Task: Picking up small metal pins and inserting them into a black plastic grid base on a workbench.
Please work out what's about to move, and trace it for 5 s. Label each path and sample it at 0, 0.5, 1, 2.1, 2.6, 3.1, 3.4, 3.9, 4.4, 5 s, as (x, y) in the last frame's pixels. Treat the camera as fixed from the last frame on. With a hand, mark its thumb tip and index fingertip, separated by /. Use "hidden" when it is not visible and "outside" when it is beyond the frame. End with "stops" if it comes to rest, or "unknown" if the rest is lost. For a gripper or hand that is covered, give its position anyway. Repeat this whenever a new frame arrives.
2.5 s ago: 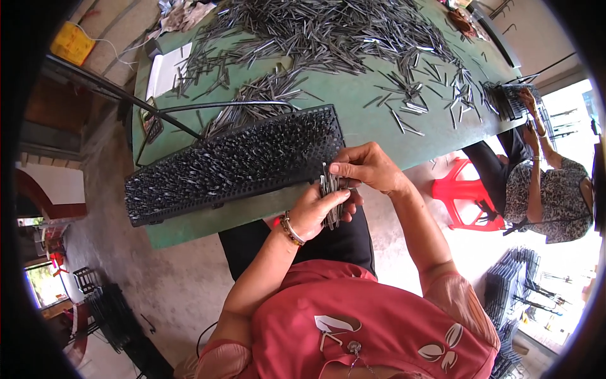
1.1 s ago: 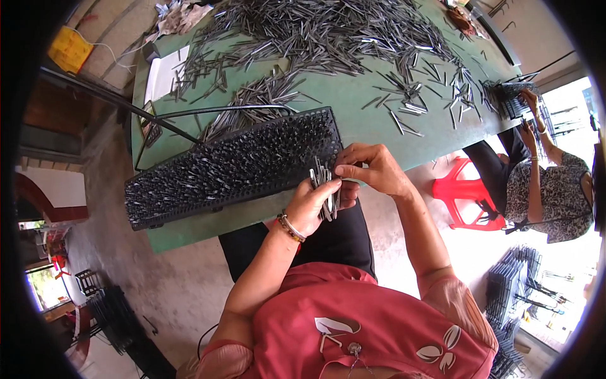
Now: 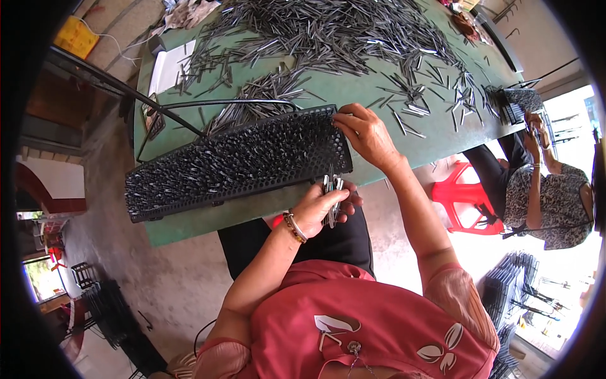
left hand: (345, 192)/(352, 190) (346, 194)/(353, 191) (345, 191)/(353, 189) (333, 192)/(341, 190) (345, 196)/(353, 193) (336, 190)/(344, 188) (334, 187)/(344, 184) (336, 181)/(345, 178) (340, 188)/(347, 188) (341, 198)/(349, 188)
right hand: (339, 125)/(336, 119) (340, 120)/(335, 110) (342, 126)/(340, 117) (327, 143)/(319, 132) (328, 168)/(325, 167) (331, 137)/(332, 126) (335, 140)/(336, 132) (348, 146)/(347, 145) (342, 129)/(343, 121) (338, 138)/(336, 130)

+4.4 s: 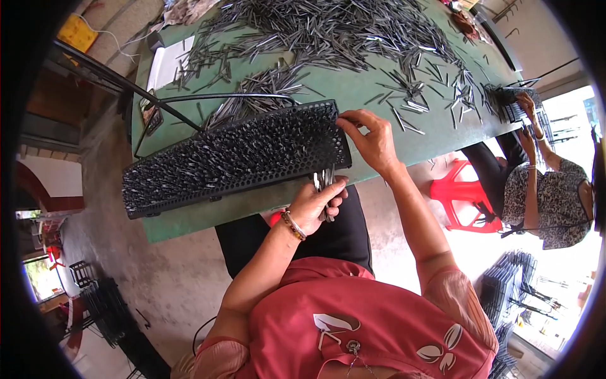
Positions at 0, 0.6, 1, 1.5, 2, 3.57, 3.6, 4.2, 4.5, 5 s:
left hand: (340, 183)/(346, 183) (340, 193)/(349, 184) (344, 192)/(350, 182) (341, 192)/(349, 187) (341, 187)/(349, 183) (337, 181)/(346, 177) (337, 181)/(347, 177) (337, 173)/(346, 171) (336, 175)/(343, 176) (334, 179)/(343, 178)
right hand: (342, 124)/(343, 116) (338, 133)/(336, 125) (335, 136)/(335, 129) (337, 136)/(338, 128) (338, 133)/(339, 125) (337, 128)/(337, 117) (337, 128)/(337, 117) (358, 124)/(358, 122) (348, 116)/(351, 109) (340, 129)/(343, 122)

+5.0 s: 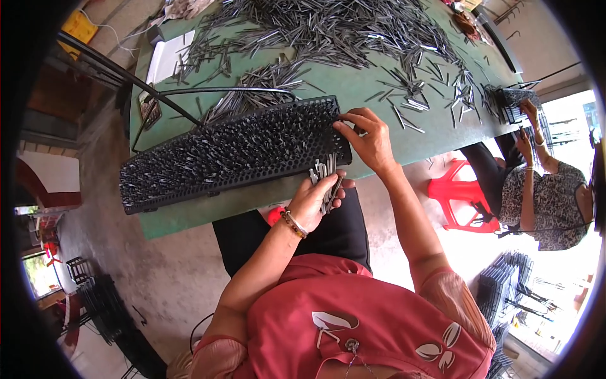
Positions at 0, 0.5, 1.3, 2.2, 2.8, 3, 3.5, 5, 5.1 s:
right hand: (341, 125)/(344, 118) (333, 152)/(333, 151) (321, 130)/(320, 121) (321, 131)/(320, 122) (316, 139)/(311, 130) (319, 138)/(312, 128) (321, 141)/(311, 130) (335, 145)/(333, 147) (335, 141)/(333, 142)

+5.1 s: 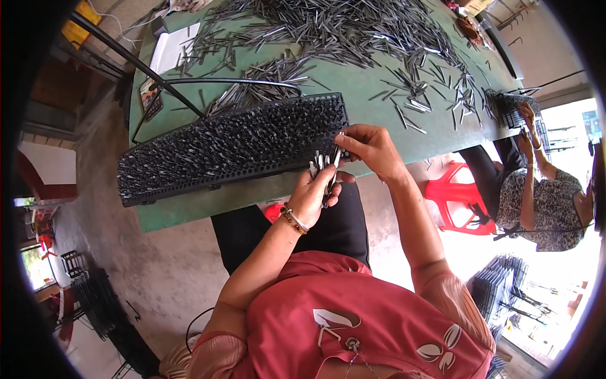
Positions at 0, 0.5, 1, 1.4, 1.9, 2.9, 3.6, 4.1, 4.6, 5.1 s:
left hand: (333, 165)/(344, 164) (320, 162)/(337, 162) (326, 166)/(337, 165) (332, 169)/(342, 168) stops
right hand: (339, 138)/(337, 138) (338, 140)/(335, 144) (351, 192)/(345, 173) (357, 201)/(353, 189) (339, 124)/(340, 110) (339, 126)/(336, 111) (334, 133)/(328, 120) (344, 162)/(337, 147) (350, 193)/(339, 184) (364, 137)/(363, 131)

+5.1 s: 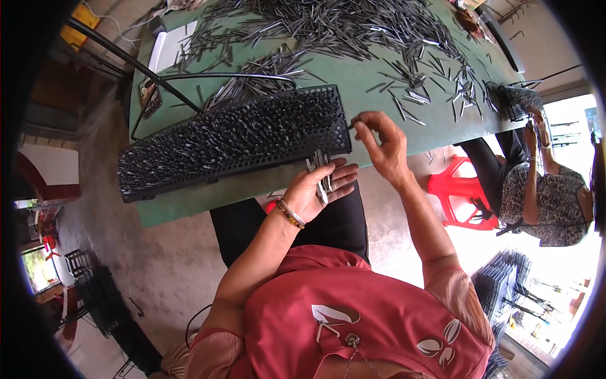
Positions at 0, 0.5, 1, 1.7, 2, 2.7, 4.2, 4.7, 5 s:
bundle of metal pins: (321, 175) (322, 176) (321, 177) (322, 176) (314, 177) (301, 176) (311, 186) stops
left hand: (330, 164)/(345, 161) (332, 168)/(345, 165) (331, 168)/(344, 164) (335, 167)/(347, 163) (330, 165)/(341, 164) (311, 165)/(323, 162) (321, 175)/(332, 175) unknown
right hand: (360, 128)/(359, 122) (350, 114)/(351, 109) (346, 123)/(345, 113) (335, 155)/(334, 155) (338, 141)/(336, 140) (340, 122)/(340, 119) (320, 128)/(318, 120) (334, 124)/(331, 112) (340, 118)/(338, 106)

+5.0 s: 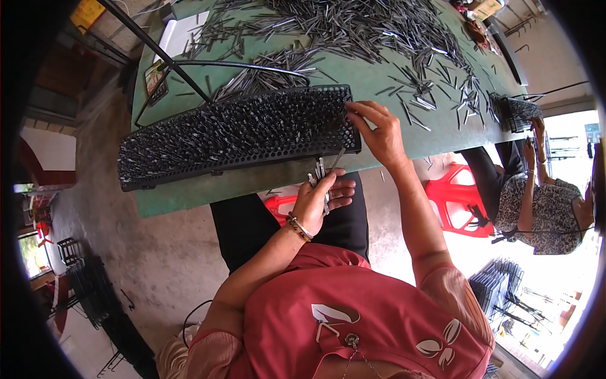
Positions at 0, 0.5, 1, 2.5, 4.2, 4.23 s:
right hand: (351, 118)/(349, 106) (350, 127)/(347, 115) (349, 127)/(350, 119) (354, 125)/(357, 120) (333, 130)/(333, 118) (333, 131)/(332, 119)

